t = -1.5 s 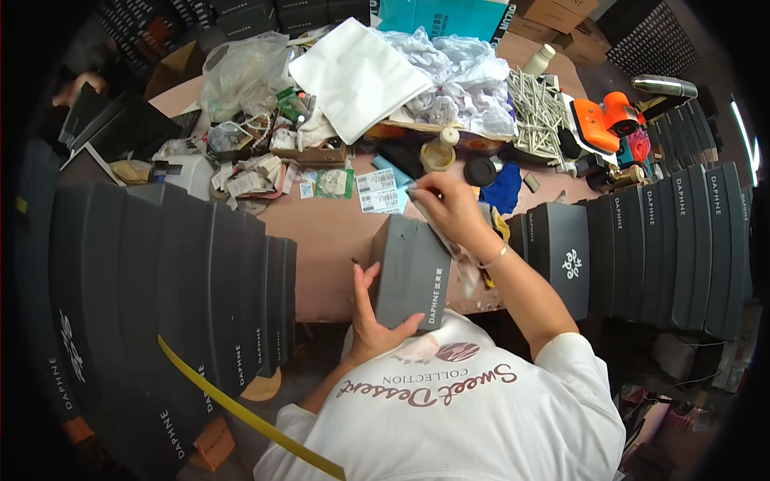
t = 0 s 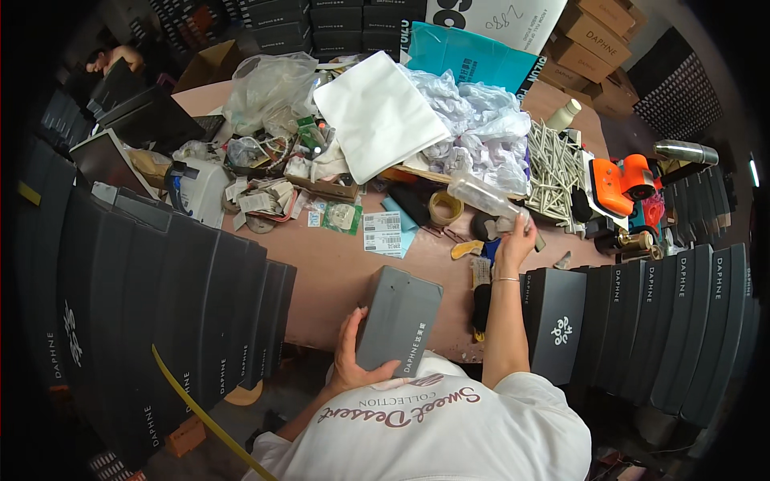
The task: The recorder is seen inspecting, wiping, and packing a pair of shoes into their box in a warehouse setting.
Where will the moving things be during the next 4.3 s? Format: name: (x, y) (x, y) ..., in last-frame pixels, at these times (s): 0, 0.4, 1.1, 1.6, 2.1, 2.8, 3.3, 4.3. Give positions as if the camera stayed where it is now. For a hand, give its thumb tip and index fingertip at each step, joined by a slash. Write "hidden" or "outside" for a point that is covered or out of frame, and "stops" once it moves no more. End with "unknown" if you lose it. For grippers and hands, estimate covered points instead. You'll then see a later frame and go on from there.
grey Daphne shoebox: (399, 322) (398, 322) (390, 319) (391, 317) (399, 314) (402, 318) (383, 301) outside
clear plastic bottle with white cap: (484, 196) (456, 203) (454, 202) (454, 202) (454, 202) (454, 202) (454, 202) hidden
off-white wiping rag: hidden hidden (422, 295) (422, 283) (419, 291) (453, 264) (469, 251) hidden
left hand: (395, 363)/(358, 310) (397, 363)/(355, 309) (403, 362)/(355, 308) (403, 362)/(354, 307) (400, 360)/(351, 307) (400, 360)/(348, 303) (340, 256)/(341, 230) outside
right hand: (517, 215)/(519, 211) (465, 193)/(467, 183) (398, 324)/(392, 319) (400, 316)/(398, 312) (397, 321)/(395, 317) (424, 222)/(428, 219) (424, 338)/(437, 296) outside

